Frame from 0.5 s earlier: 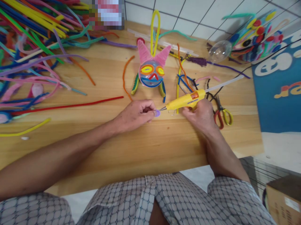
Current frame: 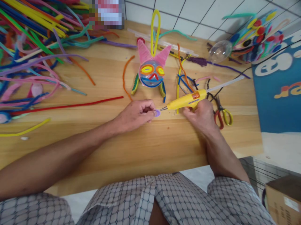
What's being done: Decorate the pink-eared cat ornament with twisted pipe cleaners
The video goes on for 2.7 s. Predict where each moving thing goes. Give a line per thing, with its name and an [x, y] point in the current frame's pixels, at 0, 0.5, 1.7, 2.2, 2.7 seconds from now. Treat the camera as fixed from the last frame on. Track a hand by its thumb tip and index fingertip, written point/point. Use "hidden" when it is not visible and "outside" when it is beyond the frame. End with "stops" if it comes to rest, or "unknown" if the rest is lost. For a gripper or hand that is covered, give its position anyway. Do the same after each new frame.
yellow hot glue gun: [188, 100] [187, 101] [187, 100] [187, 101] [256, 79]
right hand: [185, 107]/[187, 108] [184, 107]/[185, 106] [184, 107]/[186, 108] [184, 107]/[187, 108] [244, 87]/[249, 85]

